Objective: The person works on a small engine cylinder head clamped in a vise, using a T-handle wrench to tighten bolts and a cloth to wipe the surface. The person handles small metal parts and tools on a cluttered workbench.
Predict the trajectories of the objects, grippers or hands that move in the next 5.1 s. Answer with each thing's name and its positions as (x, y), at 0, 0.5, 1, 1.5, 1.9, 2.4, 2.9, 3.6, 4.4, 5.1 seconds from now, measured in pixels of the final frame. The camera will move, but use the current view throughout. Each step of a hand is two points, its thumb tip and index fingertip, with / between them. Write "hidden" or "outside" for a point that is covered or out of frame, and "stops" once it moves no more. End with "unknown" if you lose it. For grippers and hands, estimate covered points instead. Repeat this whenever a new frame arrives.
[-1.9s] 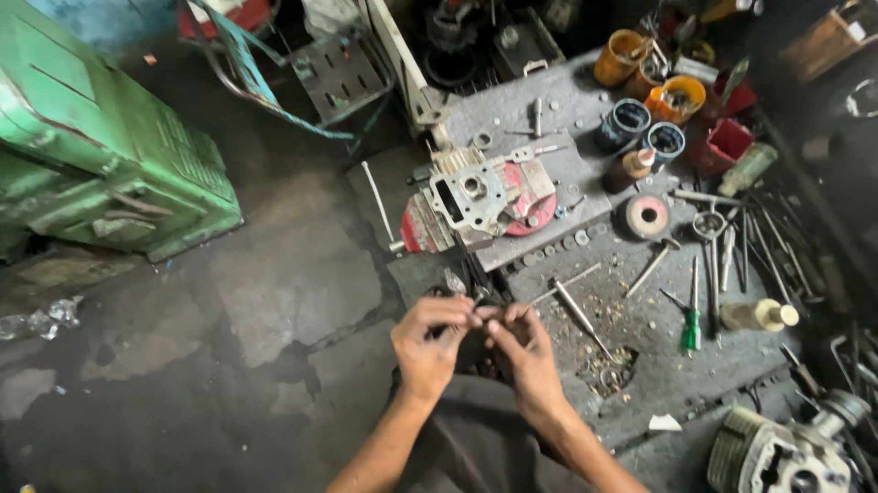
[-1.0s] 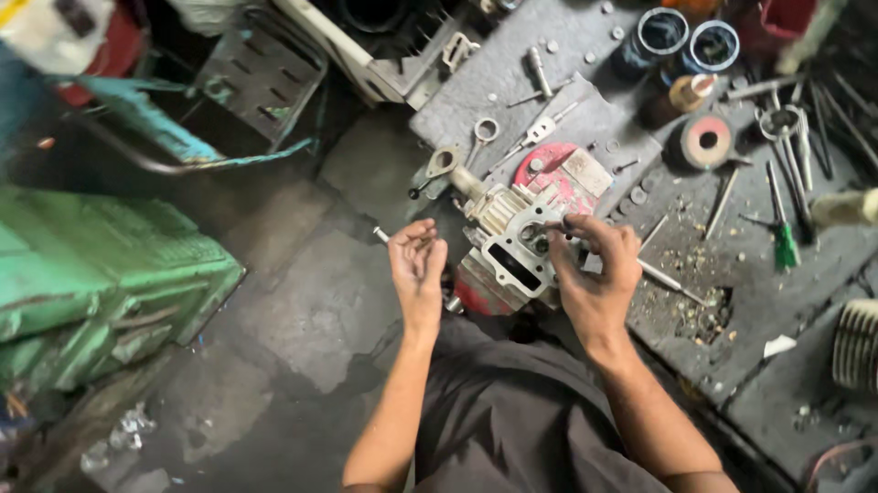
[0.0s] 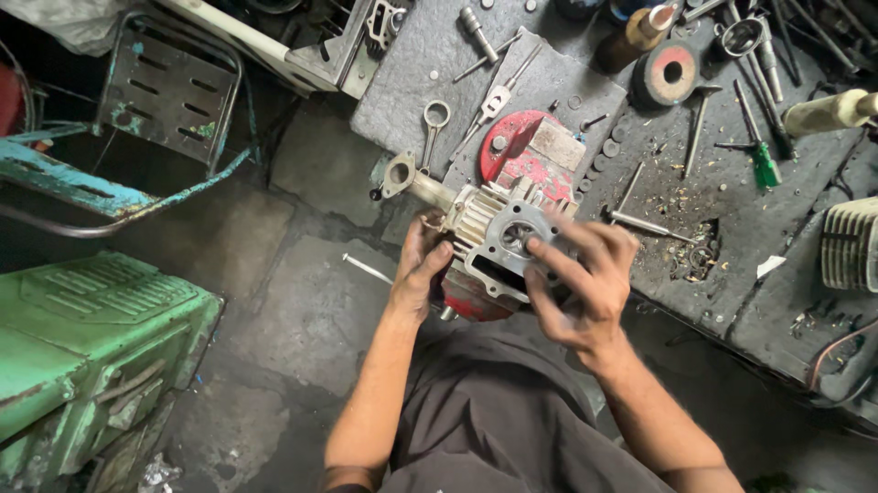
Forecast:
small engine valve: (528, 244) (526, 261) (537, 260) (528, 262) (517, 253) (528, 256) (518, 256) (517, 254) hidden hidden
left hand: (446, 250)/(444, 211) (459, 263)/(454, 208) (460, 264)/(458, 210) (459, 261)/(458, 212) (460, 260)/(462, 218) (461, 261)/(465, 212) (463, 264)/(461, 222) (465, 263)/(473, 227) (453, 252)/(460, 208) (431, 173)/(447, 148)
right hand: (535, 262)/(534, 242) (536, 282)/(534, 265) (544, 288)/(544, 268) (532, 282)/(535, 269) (517, 275)/(517, 262) (529, 278)/(528, 265) (521, 275)/(520, 266) (524, 272)/(528, 269) (540, 255)/(519, 231) (637, 284)/(645, 273)

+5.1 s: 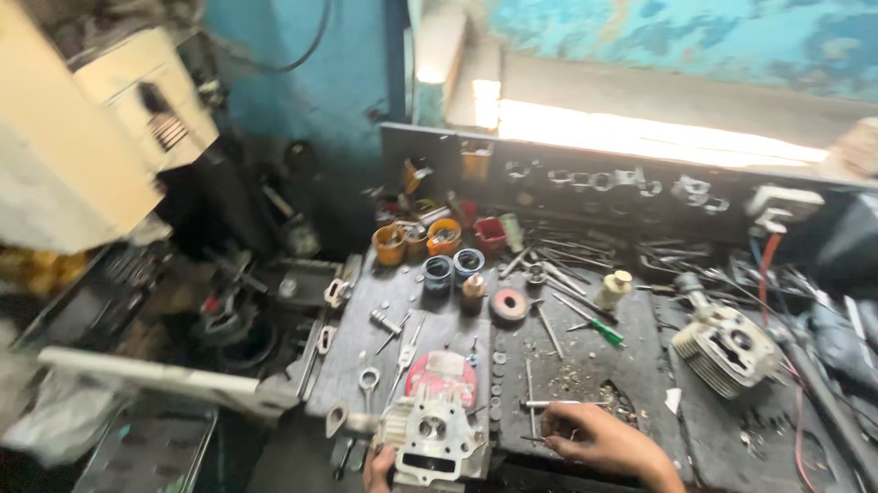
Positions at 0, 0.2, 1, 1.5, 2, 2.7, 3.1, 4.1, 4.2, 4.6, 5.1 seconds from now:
small engine valve: hidden hidden (591, 381) (580, 410) (548, 439) (543, 423) (573, 380) (476, 327) (463, 327) stops
steel T-handle tool: (551, 404) (551, 404) (551, 404) (551, 404) (551, 404) (551, 404) (551, 404) (551, 404) (551, 404) (574, 398) (609, 415)
left hand: (387, 430)/(397, 409) (380, 413)/(389, 394) (400, 478)/(405, 444) (413, 485)/(411, 452) (421, 477)/(419, 451) (429, 475)/(408, 453) (431, 474)/(410, 451) (419, 461)/(393, 437) (421, 463)/(398, 438) (415, 454)/(395, 456) (577, 446)/(553, 440)
right hand: (548, 444)/(551, 434) (555, 453)/(556, 440) (584, 402)/(604, 391) (562, 407)/(576, 387) (548, 417)/(569, 416) (541, 396)/(563, 399) (559, 368)/(576, 355) (486, 318)/(485, 313) (512, 322)/(511, 315) (586, 417)/(579, 403) (616, 431)/(599, 417)

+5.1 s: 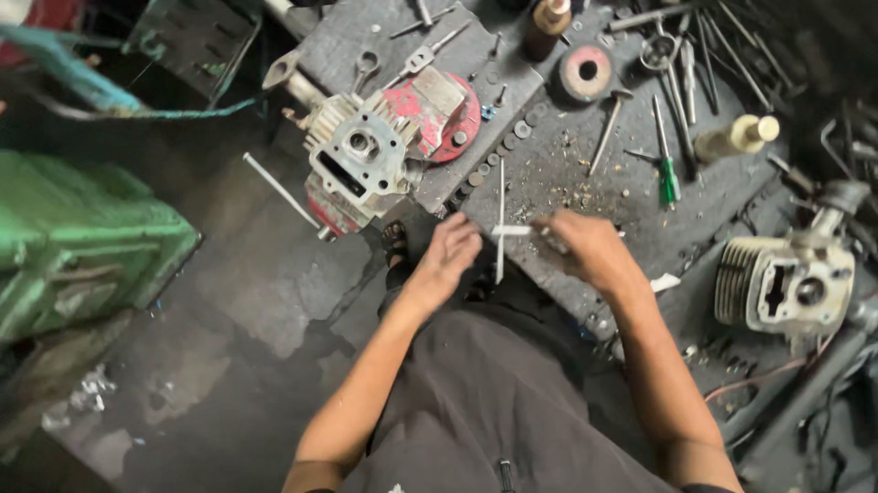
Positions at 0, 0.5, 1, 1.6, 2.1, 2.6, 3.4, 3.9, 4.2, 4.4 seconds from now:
steel T-handle tool: (527, 230) (466, 304) (460, 317) (413, 318) (374, 285) (354, 275) (341, 256) (335, 244) stops
small blue valve seat cutter: (487, 111) (487, 111) (486, 98) (491, 199) (446, 211) (396, 258) (384, 244) (381, 236) (375, 239) (367, 241)
left hand: (474, 233)/(471, 211) (425, 311)/(485, 301) (443, 349)/(465, 334) (411, 346)/(400, 332) (364, 312)/(347, 292) (339, 303)/(328, 283) (323, 279)/(322, 262) (316, 264)/(312, 246) stops
right hand: (541, 245)/(535, 224) (496, 310)/(482, 304) (487, 110)/(484, 90) (491, 205)/(492, 192) (437, 232)/(435, 204) (388, 278)/(373, 256) (372, 247)/(381, 260) (389, 211)/(375, 235) (370, 207)/(353, 212) (360, 208)/(338, 210)

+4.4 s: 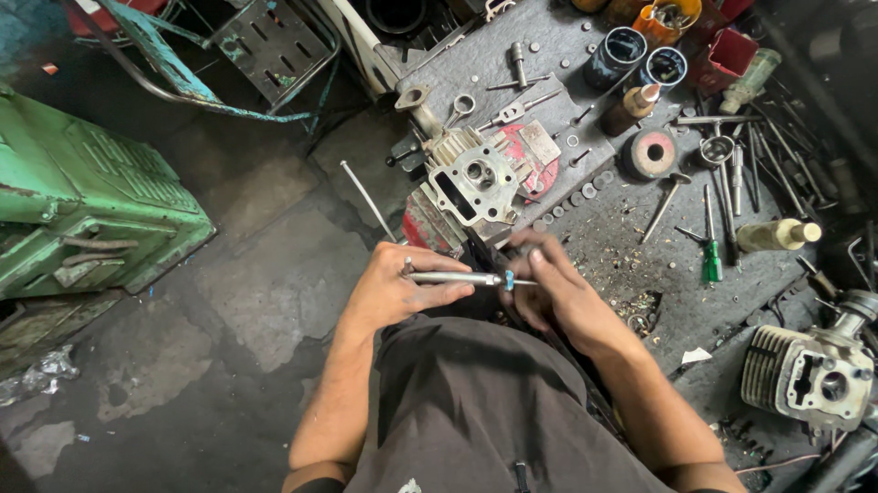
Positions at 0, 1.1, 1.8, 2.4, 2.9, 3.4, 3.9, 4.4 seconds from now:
steel T-handle tool: (447, 278) (491, 325) (530, 390) (578, 238) (506, 204) (472, 149) (490, 172) (493, 145)
small blue valve seat cutter: (509, 279) (546, 322) (579, 376) (533, 210) (471, 171) (449, 131) (466, 155) (460, 129)
left hand: (466, 290)/(465, 271) (503, 330)/(498, 310) (543, 382)/(534, 361) (450, 257)/(457, 250) (431, 177)/(438, 142) (435, 162)/(449, 150) (441, 168)/(449, 153) (433, 157)/(420, 144)
right hand: (535, 245)/(500, 244) (564, 280)/(525, 284) (609, 359)/(553, 357) (578, 255)/(571, 218) (521, 239)/(491, 184) (502, 184)/(475, 161) (506, 178)/(505, 195) (630, 114)/(653, 79)

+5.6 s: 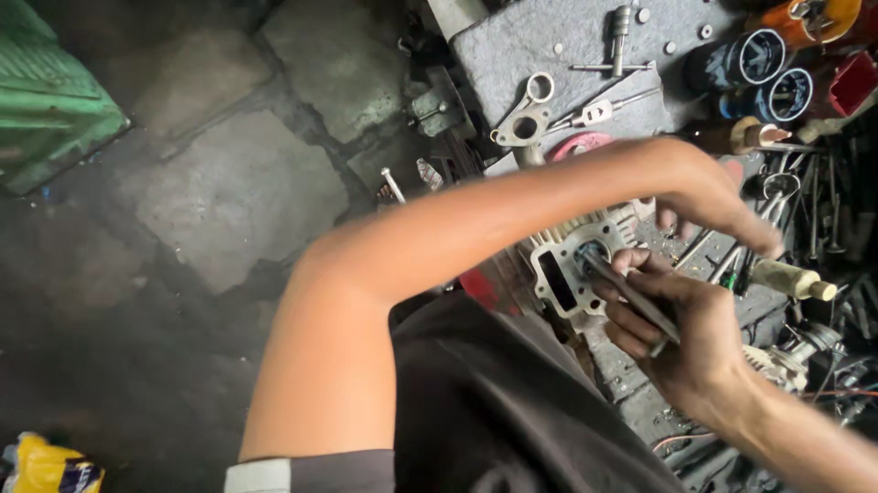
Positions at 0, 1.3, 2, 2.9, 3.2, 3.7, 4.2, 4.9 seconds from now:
steel T-handle tool: (634, 297) (628, 301) (621, 341) (610, 326) (621, 342) (615, 353) (590, 315) (635, 322)
small blue valve seat cutter: (590, 255) (603, 273) hidden hidden (576, 297) (583, 321) (578, 280) (590, 275)
left hand: (780, 262)/(743, 211) (592, 416)/(593, 330) (701, 264)/(610, 244) (583, 370)/(575, 269) (732, 296)/(686, 273) (645, 400)/(589, 382) (568, 426)/(542, 349) (771, 325)/(723, 294)
right hand: (641, 283)/(621, 271) (625, 374)/(618, 321) (739, 341)/(752, 283) (614, 356)/(574, 316) (624, 301)/(581, 295) (755, 367)/(786, 327) (605, 355)/(585, 306) (658, 324)/(617, 292)

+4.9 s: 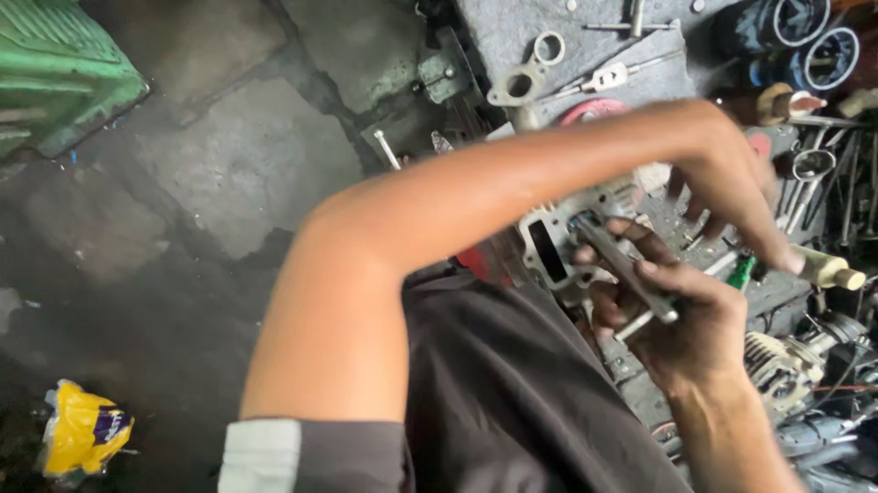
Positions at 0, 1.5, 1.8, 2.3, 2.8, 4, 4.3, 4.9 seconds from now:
steel T-handle tool: (631, 274) (601, 282) (573, 269) (587, 269) (622, 269) (609, 263) (612, 274) (807, 407)
small blue valve seat cutter: (583, 223) (557, 236) (542, 234) (575, 223) (579, 225) (581, 232) (566, 231) (757, 325)
left hand: (790, 278)/(740, 247) (764, 253)/(711, 209) (639, 328)/(584, 318) (554, 396)/(533, 295) (792, 247)/(751, 224) (554, 370)/(553, 264) (743, 240)/(711, 145) (475, 126)/(471, 97)
right hand: (659, 277)/(617, 244) (654, 281)/(604, 263) (758, 307)/(790, 248) (627, 294)/(592, 243) (643, 259)/(623, 252) (623, 317)/(613, 270) (627, 232)/(609, 244) (839, 449)/(790, 401)

